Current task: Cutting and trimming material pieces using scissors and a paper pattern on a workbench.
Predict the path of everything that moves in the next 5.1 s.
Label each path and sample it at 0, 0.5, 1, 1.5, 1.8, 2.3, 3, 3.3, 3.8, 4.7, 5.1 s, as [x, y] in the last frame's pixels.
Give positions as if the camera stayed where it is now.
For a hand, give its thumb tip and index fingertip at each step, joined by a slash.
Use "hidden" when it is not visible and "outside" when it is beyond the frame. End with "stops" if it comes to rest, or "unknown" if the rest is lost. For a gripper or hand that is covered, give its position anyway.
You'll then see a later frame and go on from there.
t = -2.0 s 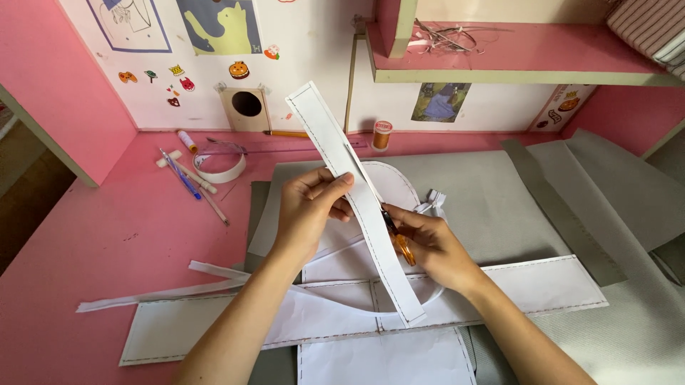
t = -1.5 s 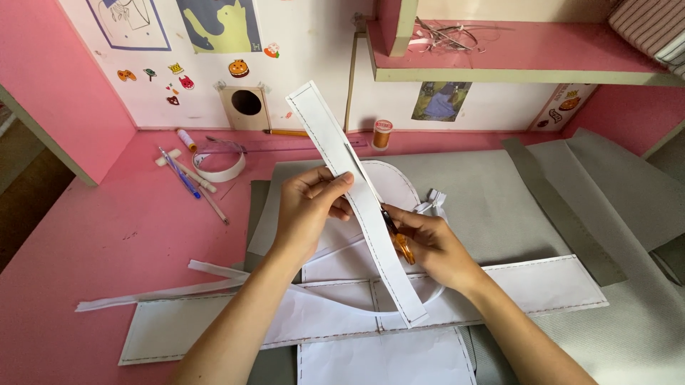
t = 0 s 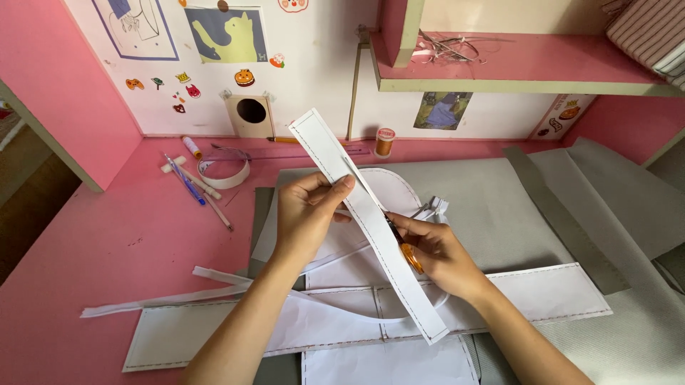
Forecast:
white paper pattern strip with gray fabric backing: [370, 222] [370, 222] [386, 237] [387, 232] [386, 232] [386, 231] [390, 246] [396, 252] [393, 253] [399, 264] [398, 268]
left hand: [356, 175]/[352, 188] [355, 174]/[352, 186] [354, 179]/[351, 189] [359, 183]/[355, 192] [358, 182]/[355, 192] [359, 182]/[356, 192] [352, 174]/[349, 187] [368, 182]/[364, 195] [365, 182]/[362, 195] [374, 187]/[371, 197] [365, 182]/[360, 190]

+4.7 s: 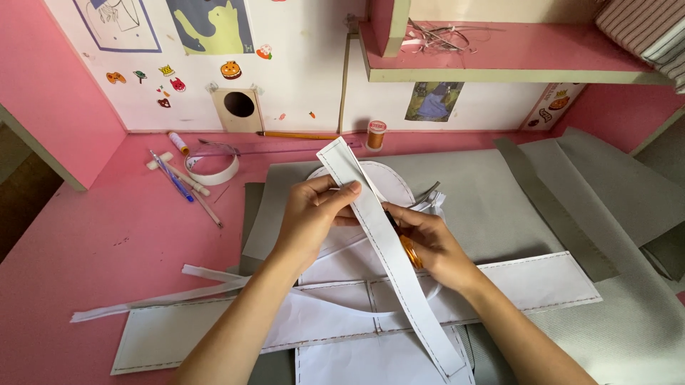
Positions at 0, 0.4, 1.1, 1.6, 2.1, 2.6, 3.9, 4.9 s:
white paper pattern strip with gray fabric backing: [393, 257] [392, 260] [392, 264] [391, 262] [397, 265] [396, 268] stops
left hand: [366, 179]/[364, 190] [357, 175]/[352, 183] [358, 175]/[354, 189] [358, 175]/[354, 189] [352, 173]/[349, 187] [357, 178]/[351, 193] stops

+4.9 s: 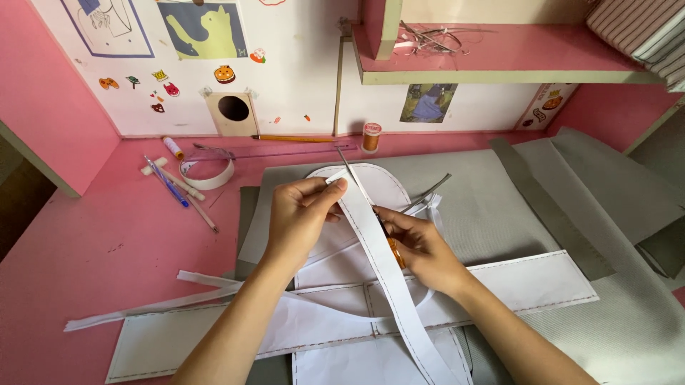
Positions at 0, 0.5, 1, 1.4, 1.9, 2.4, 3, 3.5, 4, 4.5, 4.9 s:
white paper pattern strip with gray fabric backing: [391, 276] [395, 277] [385, 282] [384, 285] [386, 285] [386, 270] [378, 249] [375, 245] [375, 237] [356, 218] [384, 230]
orange-handled scissors: [382, 225] [393, 205] [382, 216] [381, 226] [379, 224] [417, 193] [405, 216] [405, 216] [404, 214] [407, 216] [414, 215]
left hand: [347, 182]/[346, 195] [349, 184]/[349, 191] [350, 185]/[350, 191] [353, 186]/[352, 197] [353, 185]/[351, 195] [330, 173]/[333, 180] [307, 176]/[304, 189] [305, 175]/[302, 193] [298, 163]/[309, 179] [290, 168]/[286, 156] [313, 172]/[310, 164]
right hand: [382, 243]/[369, 213] [388, 223]/[375, 206] [384, 235]/[367, 217] [379, 239]/[361, 208] [386, 245]/[371, 212] [421, 208]/[431, 184] [424, 203]/[422, 194] [448, 186]/[444, 179] [401, 215]/[401, 202] [407, 216]/[405, 203] [389, 238]/[376, 221]

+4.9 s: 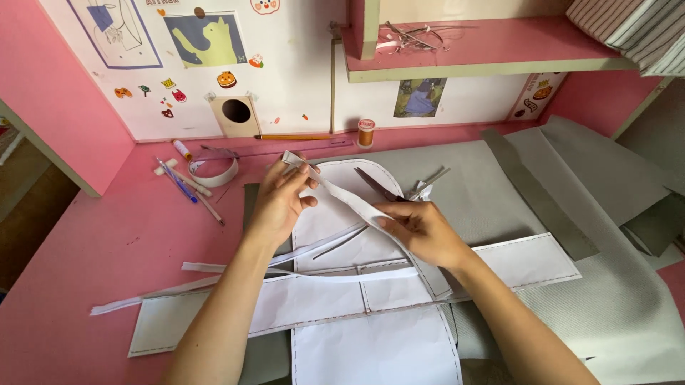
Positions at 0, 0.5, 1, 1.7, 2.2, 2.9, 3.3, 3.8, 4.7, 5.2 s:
white paper pattern strip with gray fabric backing: [375, 217] [379, 219] [384, 223] [377, 226] [378, 230] [330, 195] [344, 171] [350, 178] [336, 214] [336, 222]
left hand: [308, 167]/[306, 159] [364, 190]/[355, 182] [365, 203]/[362, 182] [364, 200]/[363, 192] [315, 167]/[314, 176] [242, 156]/[247, 158] [252, 160]/[258, 159] [277, 154]/[273, 166] [374, 215]/[375, 200] [374, 220]/[377, 213]
right hand: [378, 224]/[366, 209] [378, 208]/[361, 204] [381, 209]/[365, 203] [372, 221]/[366, 235] [368, 225]/[373, 248] [383, 221]/[375, 213] [417, 184]/[420, 175] [430, 170]/[436, 168] [391, 196]/[397, 188] [379, 218]/[383, 197]

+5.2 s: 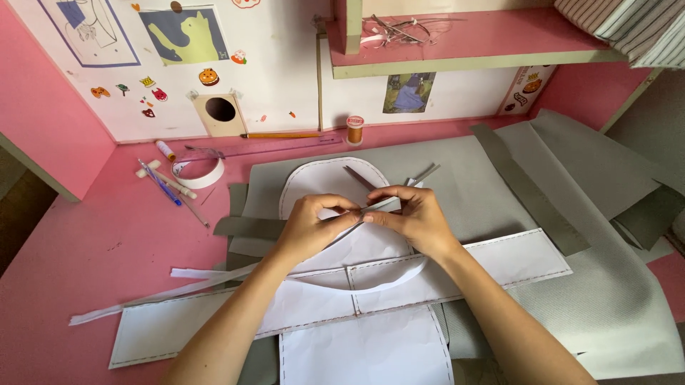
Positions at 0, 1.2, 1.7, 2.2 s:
left hand: [360, 219]/[363, 212] [348, 220]/[352, 212] [213, 181]/[197, 160] [223, 180]/[210, 187]
right hand: [366, 217]/[369, 195] [399, 185]/[397, 187] [398, 206]/[397, 192] [397, 203]/[401, 189]

